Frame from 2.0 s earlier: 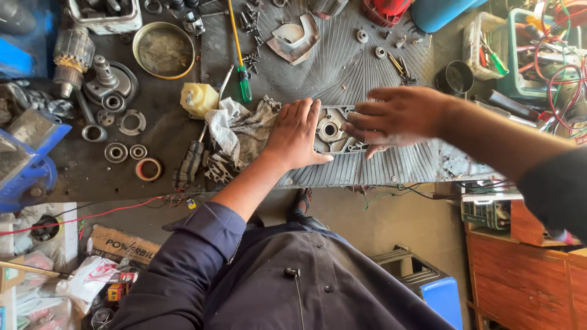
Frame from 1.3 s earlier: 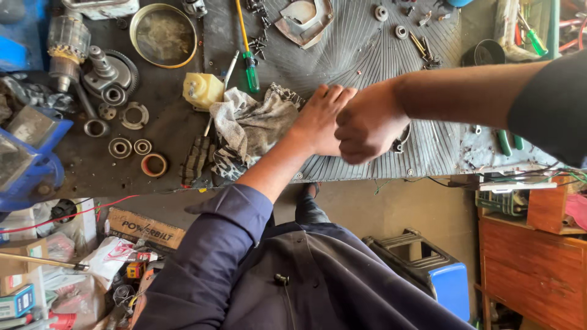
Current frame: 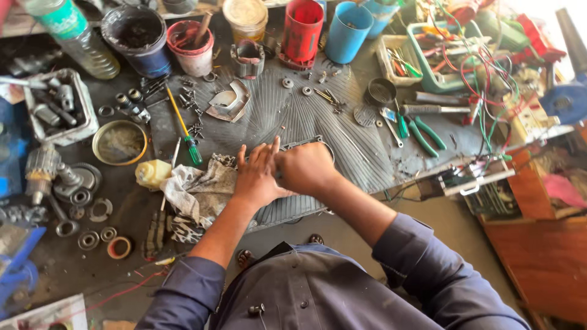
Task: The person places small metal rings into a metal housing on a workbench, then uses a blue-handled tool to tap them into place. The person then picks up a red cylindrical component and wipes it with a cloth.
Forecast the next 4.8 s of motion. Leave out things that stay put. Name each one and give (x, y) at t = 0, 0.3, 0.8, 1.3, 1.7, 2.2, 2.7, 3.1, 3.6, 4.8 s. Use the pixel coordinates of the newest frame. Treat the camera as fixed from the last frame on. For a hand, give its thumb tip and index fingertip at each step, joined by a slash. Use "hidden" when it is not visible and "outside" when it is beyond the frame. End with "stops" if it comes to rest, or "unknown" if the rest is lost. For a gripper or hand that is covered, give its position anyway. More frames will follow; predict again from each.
grey metal gear housing: (303, 147) (312, 147) (319, 167) (319, 167) (319, 167) (319, 167) (282, 154) (277, 147) (309, 151) (314, 112)
left hand: (300, 195)/(277, 130) (290, 182)/(275, 127) (468, 202)/(511, 194) (542, 247)/(568, 238) (367, 86)/(364, 86) (291, 90)/(290, 100) (307, 155)/(292, 168) (307, 159)/(294, 167) (304, 138)/(301, 125) (467, 175)/(454, 173)
right hand: (276, 171)/(286, 169) (278, 182)/(281, 163) (313, 129)/(314, 115) (345, 128)/(343, 112) outside (358, 291)/(341, 293) (297, 169)/(292, 142) (295, 170)/(293, 140) (293, 197)/(291, 158) (304, 163)/(317, 111)

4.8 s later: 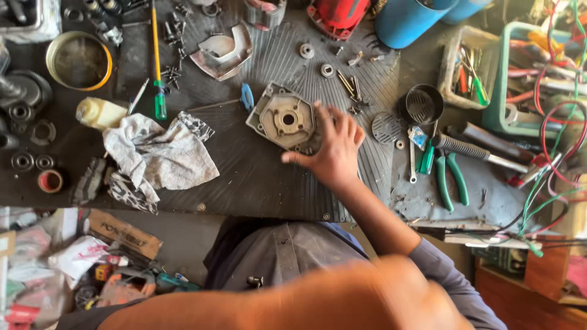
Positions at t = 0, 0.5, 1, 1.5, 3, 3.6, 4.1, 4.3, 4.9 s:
grey metal gear housing: (293, 121) (280, 123) stops
red cylindrical motor casing: (339, 16) outside (324, 101) (241, 206) (214, 196) (248, 191) (255, 184) (271, 186) (261, 195)
dirty patterned cloth: (158, 158) (158, 158) (158, 158) (158, 158) (158, 158) (158, 158) (158, 158) (168, 153) (163, 146)
left hand: outside (273, 197)/(270, 177) (276, 182)/(252, 136) (249, 235)/(220, 170) (221, 225)/(220, 164) (234, 223)/(241, 189) (211, 177)/(212, 143) (186, 193)/(176, 171) (152, 160)/(152, 150)
right hand: (285, 161)/(322, 104) outside (303, 153)/(383, 101) (247, 246)/(320, 201) (231, 255)/(267, 191) (245, 230)/(300, 181) (254, 225)/(304, 175) (280, 216)/(319, 165) (259, 218)/(276, 175)

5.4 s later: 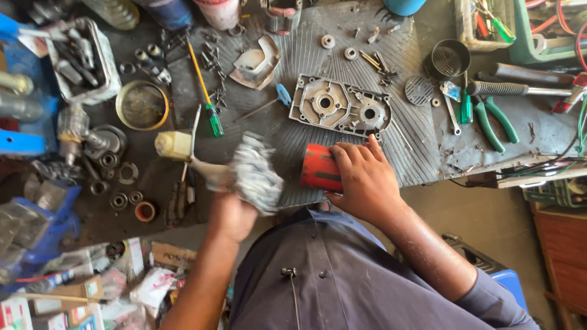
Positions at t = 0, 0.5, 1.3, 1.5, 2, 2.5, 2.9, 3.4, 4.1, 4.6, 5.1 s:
red cylindrical motor casing: (328, 169) (332, 158) (327, 171) (330, 171) (333, 167) (334, 171) (326, 168) (338, 172) (341, 170) (341, 173) (343, 175)
dirty patterned cloth: (249, 172) (268, 173) (268, 174) (269, 165) (277, 162) (284, 166) (287, 150) (259, 169) stops
blue toothbrush: hidden (191, 176) (191, 176) (191, 176) (191, 176) (191, 176) (191, 176) (191, 176) (198, 160) (184, 177) (158, 136)
left hand: (242, 173)/(245, 156) (316, 171)/(307, 163) (297, 138)/(302, 158) (226, 152)/(256, 146) (295, 172)/(295, 167) (306, 169)/(307, 181) (282, 146)/(277, 148) (186, 188)/(182, 190) (207, 179)/(194, 183) (201, 177)/(215, 167) (155, 164)/(132, 129)
right hand: (330, 198)/(334, 148) (332, 183)/(331, 133) (327, 197)/(333, 152) (327, 201)/(334, 153) (333, 193)/(337, 143) (333, 198)/(335, 149) (328, 188)/(329, 169) (354, 209)/(389, 156) (348, 204)/(378, 156) (348, 209)/(380, 158) (351, 208)/(378, 159)

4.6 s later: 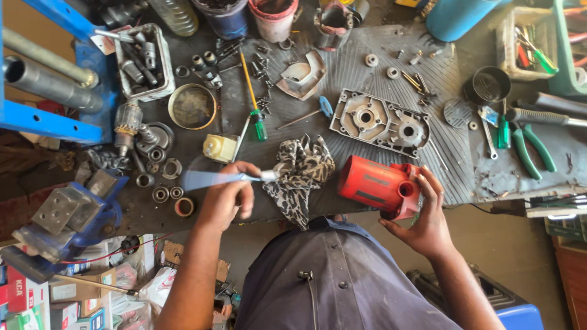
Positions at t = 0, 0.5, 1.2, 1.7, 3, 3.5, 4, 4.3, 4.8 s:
red cylindrical motor casing: (379, 187) (380, 189) (380, 190) (377, 178) (369, 173) (369, 174) (369, 172) (371, 168) (371, 167)
blue toothbrush: (231, 177) (211, 136) (198, 128) (163, 120) (373, 189) (377, 197) (369, 189) (348, 170) (341, 164)
left hand: (245, 178)/(258, 171) (204, 163)/(187, 128) (189, 138)/(190, 140) (165, 146)/(161, 133) (347, 224)/(358, 196) (339, 224)/(354, 198) (336, 212)/(352, 192) (334, 211)/(351, 184) (333, 210)/(347, 181)
right hand: (382, 223)/(421, 175) (384, 223)/(419, 176) (382, 226)/(419, 178) (373, 217)/(421, 167) (375, 212)/(409, 157) (372, 214)/(408, 160) (373, 212)/(410, 157) (376, 206)/(410, 153) (374, 207)/(410, 154)

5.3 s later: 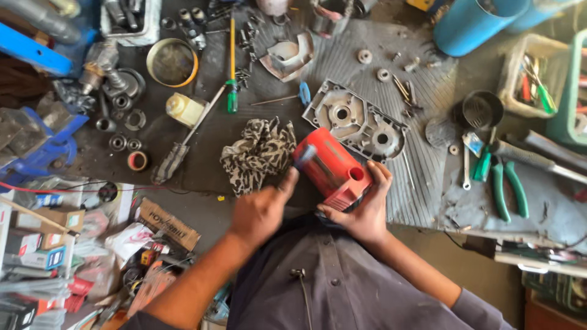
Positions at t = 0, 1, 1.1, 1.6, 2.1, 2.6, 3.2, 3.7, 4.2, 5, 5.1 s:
red cylindrical motor casing: (332, 168) (321, 162) (319, 159) (317, 154) (327, 155) (330, 159) (328, 164) (337, 166) (355, 165) (344, 175) (344, 177)
dirty patterned cloth: (258, 154) (258, 154) (258, 154) (258, 154) (258, 154) (258, 154) (264, 161) (328, 160) (330, 170) (312, 168) (309, 170)
blue toothbrush: (302, 159) (321, 182) (317, 172) (298, 163) (301, 147) (300, 147) (279, 147) (259, 147) stops
left hand: (280, 204)/(302, 180) (281, 198)/(306, 179) (280, 197)/(304, 179) (282, 171)/(284, 173) (300, 152)/(282, 150) (295, 148)/(279, 144) (266, 154)/(257, 136) (330, 184)/(338, 164) (319, 156)/(342, 133) (313, 200)/(330, 164) (314, 198)/(336, 165)
right hand: (321, 208)/(374, 163) (319, 206)/(374, 170) (317, 209)/(373, 174) (323, 209)/(385, 168) (319, 210)/(378, 167) (319, 207)/(377, 165) (319, 209)/(380, 166) (321, 205)/(383, 160) (325, 204)/(377, 158) (324, 216)/(371, 160) (323, 220)/(368, 163)

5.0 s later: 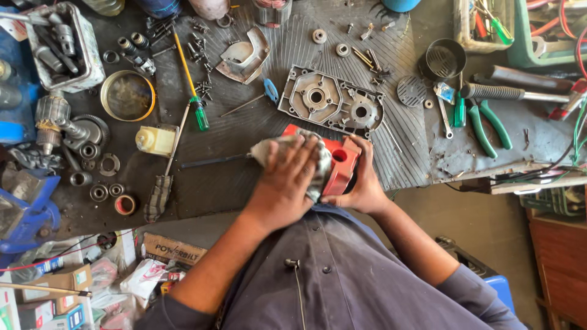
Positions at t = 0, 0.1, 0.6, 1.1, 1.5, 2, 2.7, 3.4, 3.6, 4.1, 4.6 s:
red cylindrical motor casing: (330, 161) (331, 163) (338, 173) (315, 162) (309, 167) (315, 166) (315, 166) (303, 138) (326, 175) (332, 168) (339, 167)
dirty patterned cloth: (298, 160) (296, 162) (309, 173) (218, 130) (214, 127) (222, 121) (362, 173) (322, 179) (330, 162) (341, 182) (347, 183)
left hand: (309, 190)/(314, 151) (308, 188)/(321, 151) (309, 180)/(329, 157) (223, 154)/(204, 126) (227, 173)/(224, 155) (223, 137)/(224, 119) (354, 135)/(366, 155) (330, 169)/(327, 159) (329, 167)/(326, 160) (329, 154)/(333, 145) (328, 144)/(331, 148)
right hand: (323, 202)/(353, 135) (324, 205)/(351, 139) (324, 214)/(347, 156) (341, 198)/(342, 170) (329, 208)/(367, 157) (314, 214)/(371, 157) (362, 258)/(358, 196) (340, 167)/(334, 164) (335, 130)/(329, 149) (347, 186)/(354, 150) (356, 195)/(349, 177)

